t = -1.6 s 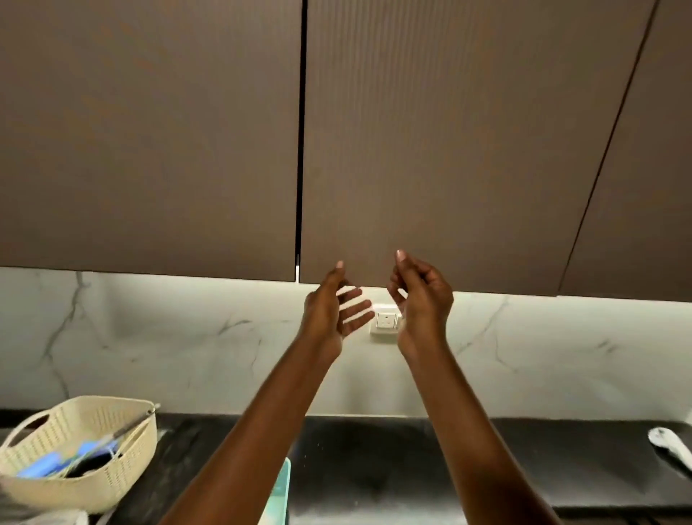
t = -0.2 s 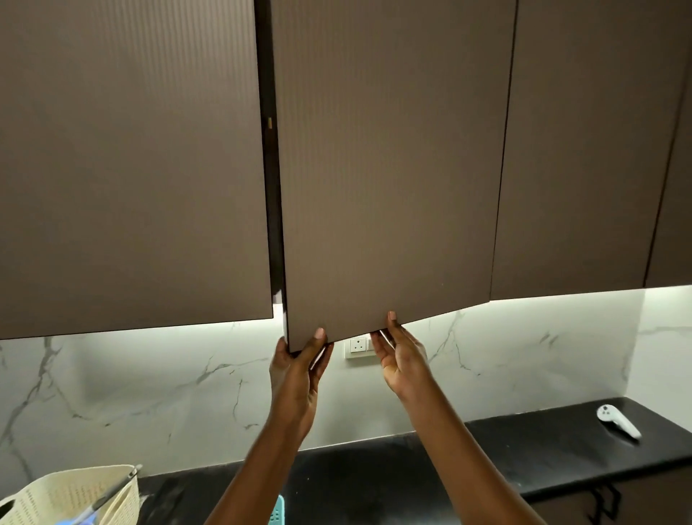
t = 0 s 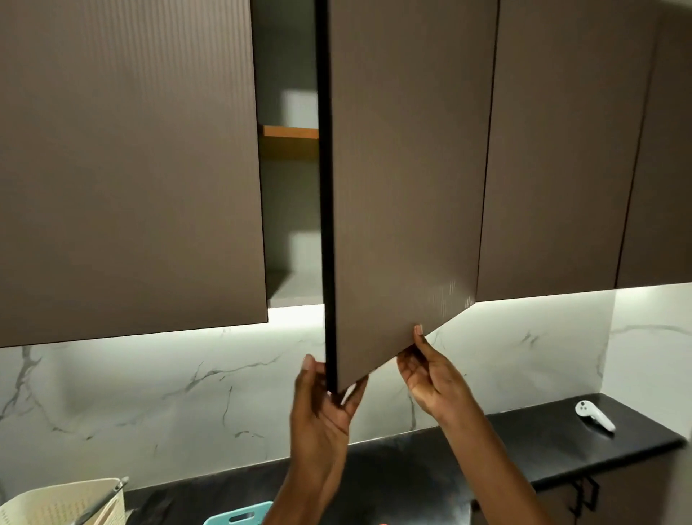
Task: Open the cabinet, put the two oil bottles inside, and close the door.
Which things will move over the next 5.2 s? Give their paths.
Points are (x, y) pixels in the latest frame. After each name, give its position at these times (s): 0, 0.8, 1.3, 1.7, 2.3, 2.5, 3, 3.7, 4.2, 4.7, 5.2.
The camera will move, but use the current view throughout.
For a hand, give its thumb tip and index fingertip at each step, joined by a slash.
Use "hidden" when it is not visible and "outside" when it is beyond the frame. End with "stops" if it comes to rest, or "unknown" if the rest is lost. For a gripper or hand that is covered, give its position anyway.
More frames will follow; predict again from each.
brown cabinet door: (409, 168) (640, 206) (646, 216) (648, 237) (509, 208) stops
large oil bottle with red cap: hidden hidden outside outside outside outside outside outside outside outside (406, 359)
small oil bottle with black cap: hidden hidden hidden hidden hidden outside outside outside outside outside (350, 391)
left hand: (330, 360)/(340, 353) (622, 381)/(614, 374) (680, 361)/(643, 353) (668, 369)/(645, 362) (428, 476)/(419, 455) outside outside outside outside outside (374, 400)/(343, 369)
right hand: (419, 331)/(407, 332) outside outside outside (481, 494)/(477, 487) outside outside outside outside outside (371, 398)/(389, 377)

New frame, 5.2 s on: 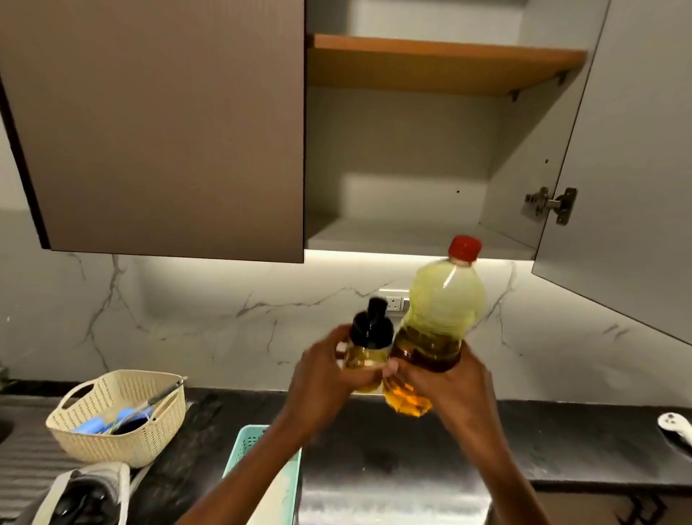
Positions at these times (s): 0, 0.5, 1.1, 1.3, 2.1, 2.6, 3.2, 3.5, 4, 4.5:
large oil bottle with red cap: (435, 325) (445, 180) (409, 170) (410, 170) (410, 173) (405, 172) (397, 170) stops
small oil bottle with black cap: (369, 346) (381, 203) (362, 195) (365, 197) (367, 201) (369, 199) (365, 195) (364, 194) (365, 193) (375, 196)
left hand: (395, 361)/(370, 322) (400, 220)/(378, 208) (378, 209)/(358, 201) (379, 211)/(360, 203) (380, 211)/(359, 208) (375, 211)/(357, 209) (371, 205)/(354, 201) (367, 203)/(351, 201) (372, 213)/(354, 203) (384, 203)/(371, 189)
right hand: (391, 358)/(420, 340) (405, 219)/(426, 199) (383, 191)/(402, 187) (384, 189)/(403, 187) (397, 211)/(415, 206) (393, 211)/(410, 211) (387, 206)/(405, 203) (384, 206)/(404, 201) (385, 206)/(404, 202) (413, 205)/(430, 200)

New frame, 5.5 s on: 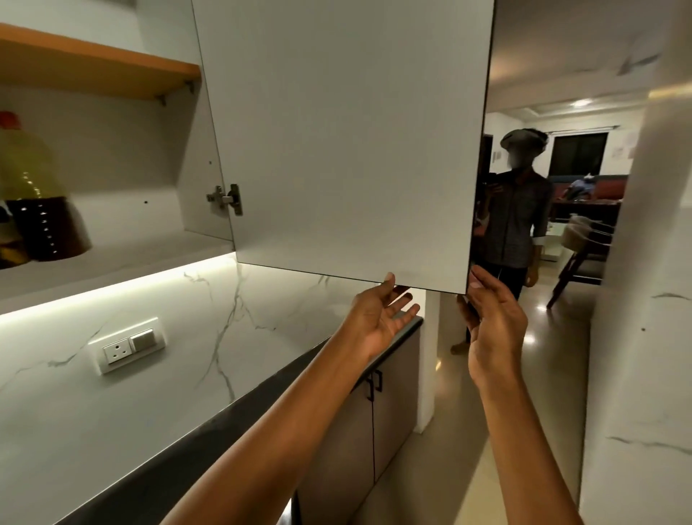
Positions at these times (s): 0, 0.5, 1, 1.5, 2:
brown cabinet door: (351, 141) (343, 138) (75, 175) outside (25, 139)
left hand: (400, 280)/(405, 284) (384, 299)/(392, 297) (143, 365)/(108, 357) outside outside
right hand: (473, 287)/(479, 272) (452, 308)/(464, 291) (168, 432)/(188, 382) outside outside

